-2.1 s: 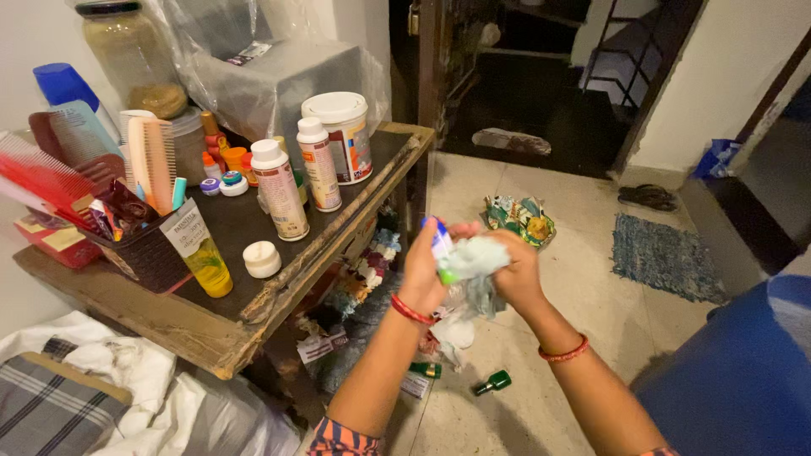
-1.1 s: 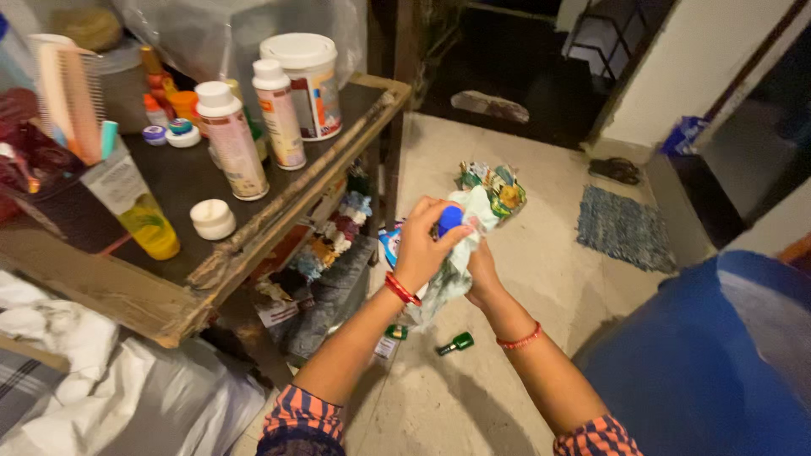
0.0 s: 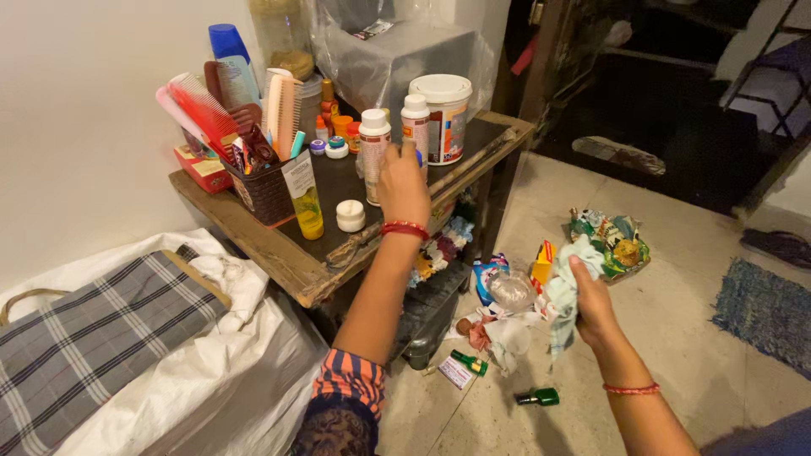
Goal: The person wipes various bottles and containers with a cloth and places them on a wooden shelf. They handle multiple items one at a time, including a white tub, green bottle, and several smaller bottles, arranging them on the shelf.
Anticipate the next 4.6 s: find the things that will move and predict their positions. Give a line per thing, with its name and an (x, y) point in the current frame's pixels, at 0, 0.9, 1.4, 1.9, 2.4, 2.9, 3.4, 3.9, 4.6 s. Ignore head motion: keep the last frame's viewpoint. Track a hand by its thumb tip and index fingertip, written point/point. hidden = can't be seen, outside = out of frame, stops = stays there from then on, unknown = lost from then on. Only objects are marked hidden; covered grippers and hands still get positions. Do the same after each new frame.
pale green cloth: (565, 285) (627, 295) (624, 316) (589, 301) (569, 283) (629, 254) (558, 272) (585, 280) (601, 273)
small blue-capped powder bottle: (417, 160) (397, 171) stops
dark green bottle: (539, 398) (539, 398) (549, 388) (572, 287) (554, 251) (553, 265) (558, 295) (558, 286) hidden
left hand: (419, 168)/(408, 149) (538, 370)/(534, 362) (542, 394)/(532, 387) (585, 267)/(563, 267) (559, 259)/(552, 253) (569, 279)/(571, 280) (558, 305)/(549, 296) (577, 311)/(577, 294) (573, 303)/(585, 266)
right hand: (574, 258)/(559, 261) (621, 277)/(622, 279) (624, 298)/(641, 288) (598, 283)/(587, 271) (568, 268)/(558, 268) (617, 257)/(615, 250) (571, 282)/(576, 276) (583, 270)/(575, 256) (593, 257)/(585, 257)

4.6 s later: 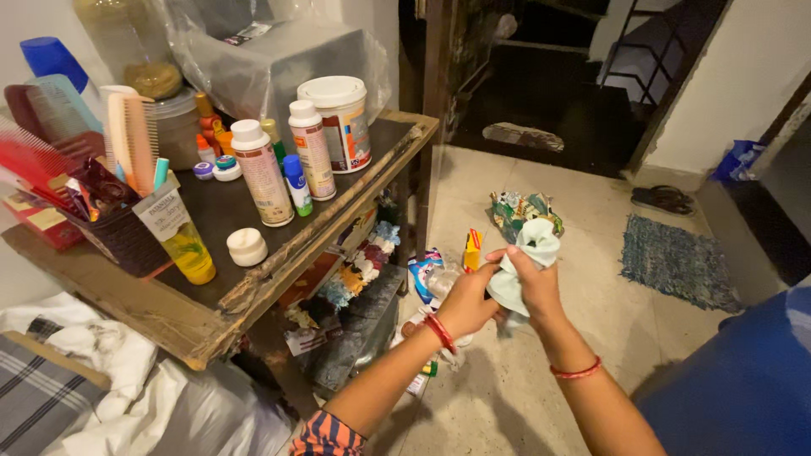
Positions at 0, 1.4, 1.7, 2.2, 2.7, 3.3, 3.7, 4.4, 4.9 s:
pale green cloth: (522, 263) (508, 283) (515, 262) (504, 309) (517, 257) (546, 246) (512, 256) (521, 266) (509, 306)
dark green bottle: hidden hidden (496, 268) (508, 268) (501, 263) (517, 245) (495, 241) (482, 247) (497, 247)
left hand: (501, 298)/(507, 259) (510, 284)/(504, 255) (504, 293)/(494, 259) (511, 305)/(508, 261) (519, 296)/(499, 267) (508, 274)/(506, 247) (478, 245)/(506, 235) (476, 240)/(504, 241) (500, 257)/(515, 253)
right hand: (513, 249)/(506, 250) (514, 249)/(500, 236) (508, 258)/(510, 249) (518, 249)/(500, 242) (529, 253)/(513, 244) (532, 245)/(525, 230) (493, 266)/(518, 225) (526, 259)/(533, 237) (512, 284)/(511, 271)

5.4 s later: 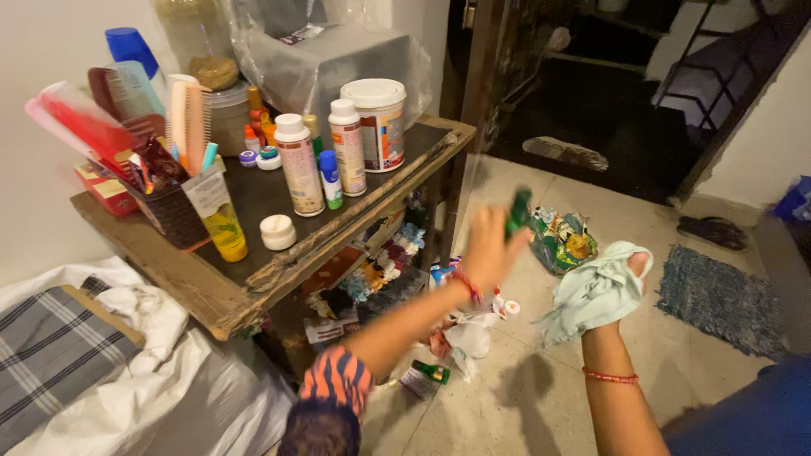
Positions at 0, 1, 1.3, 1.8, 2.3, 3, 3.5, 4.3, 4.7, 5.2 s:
pale green cloth: (596, 294) (587, 300) (567, 313) (585, 342) (577, 283) (567, 282) (560, 300) (607, 268) (597, 286) (552, 308)
dark green bottle: (518, 214) (448, 145) (430, 127) stops
knotted white plastic bag: (470, 339) (470, 339) (470, 339) (492, 340) (510, 295) (476, 279) (484, 260) (514, 274) (521, 289) (510, 266)
left hand: (525, 236)/(505, 222) (411, 112)/(424, 73) (495, 237)/(502, 217) (497, 340)/(498, 320) (510, 303)/(506, 285) (462, 255)/(477, 255) (464, 232)/(487, 232) (517, 260)/(517, 255) (507, 263)/(519, 264) (482, 242)/(506, 245)
right hand: (618, 247)/(605, 246) (595, 250)/(585, 254) (572, 267)/(574, 274) (580, 312)/(609, 289) (581, 271)/(620, 254) (569, 288)/(567, 267) (565, 306)/(558, 283) (626, 258)/(621, 241) (605, 267)/(602, 255) (544, 317)/(544, 303)

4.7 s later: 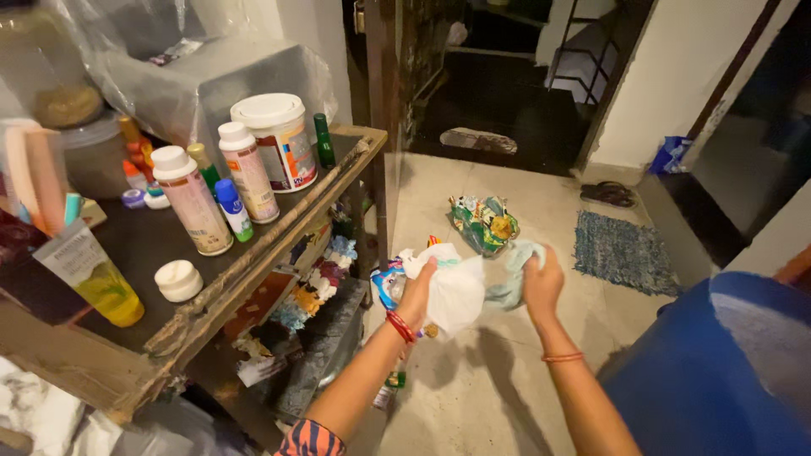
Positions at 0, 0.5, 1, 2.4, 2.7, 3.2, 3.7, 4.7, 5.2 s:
pale green cloth: (516, 272) (481, 300) (515, 274) (443, 343) (448, 287) (459, 280) (517, 251) (507, 260) (504, 270)
knotted white plastic bag: (451, 286) (437, 267) (463, 291) (405, 270) (434, 284) (435, 269) (449, 301) (421, 263) (452, 276)
left hand: (434, 263)/(447, 261) (407, 248)/(431, 245) (443, 264)/(455, 262) (390, 245)/(419, 245) (437, 247)/(428, 245) (440, 250)/(432, 243) (456, 276)/(460, 263) (381, 247)/(410, 242) (429, 265)/(438, 259)
right hand: (520, 253)/(516, 243) (476, 310)/(472, 297) (524, 264)/(519, 246) (468, 341)/(437, 327) (463, 310)/(457, 279) (459, 295)/(465, 254) (519, 260)/(519, 235) (514, 279)/(512, 257) (526, 256)/(528, 237)

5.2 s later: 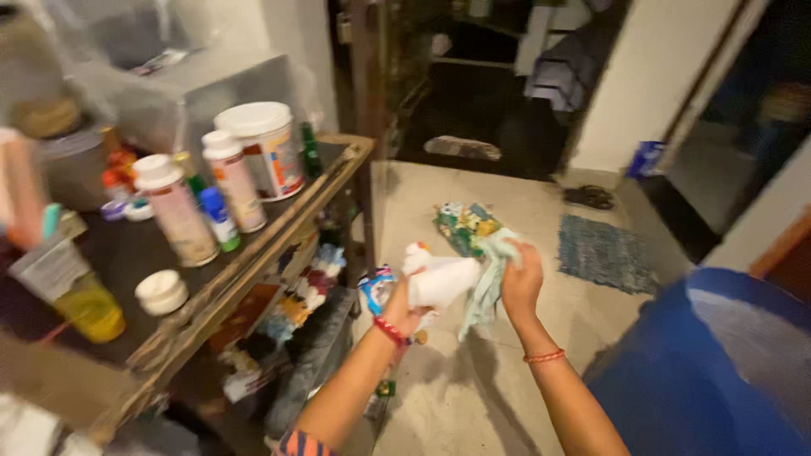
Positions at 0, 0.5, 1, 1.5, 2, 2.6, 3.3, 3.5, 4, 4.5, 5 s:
pale green cloth: (489, 272) (511, 265) (482, 280) (473, 274) (430, 284) (427, 272) (429, 277) (425, 278) (439, 279) (459, 286) (474, 279)
knotted white plastic bag: (440, 280) (440, 275) (446, 252) (422, 215) outside outside outside outside outside (202, 69) (175, 73)
left hand: (416, 271)/(426, 265) (436, 274)/(416, 249) (426, 262)/(414, 243) (418, 251)/(400, 235) outside outside outside outside outside (160, 62)/(157, 53) (415, 135)/(425, 125)
right hand: (510, 258)/(511, 240) (513, 256)/(508, 238) (471, 283)/(482, 253) (489, 245)/(474, 236) (432, 246)/(422, 242) (425, 241)/(416, 241) (427, 245)/(417, 246) (423, 248)/(413, 249) (441, 252)/(428, 253) (458, 255)/(447, 255) (483, 253)/(474, 249)

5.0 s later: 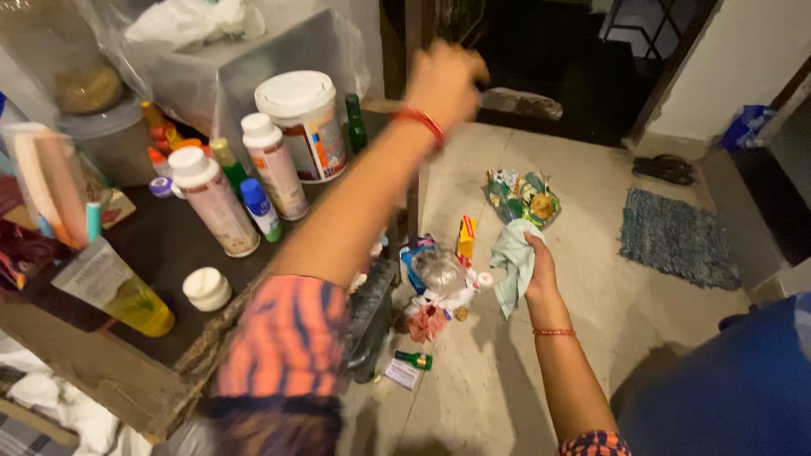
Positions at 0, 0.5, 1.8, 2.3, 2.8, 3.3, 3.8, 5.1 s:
pale green cloth: (513, 260) (553, 287) (577, 288) (547, 282) (476, 399) stops
pink fabric scrunchie: (427, 322) (427, 322) (414, 324) (439, 305) (458, 289) (521, 283) (483, 264) (445, 276)
left hand: (462, 95)/(474, 83) (444, 309)/(433, 277) (445, 305)/(429, 287) (427, 297)/(425, 287) (457, 265)/(472, 270) (428, 268)/(394, 236) (444, 288)/(461, 305) (373, 238)/(386, 252)
right hand: (527, 234)/(517, 228) (563, 261)/(556, 259) (587, 264)/(583, 262) (554, 259)/(548, 258) (492, 296)/(493, 276) (517, 276)/(511, 278) (475, 276)/(483, 265) (503, 262)/(473, 263)

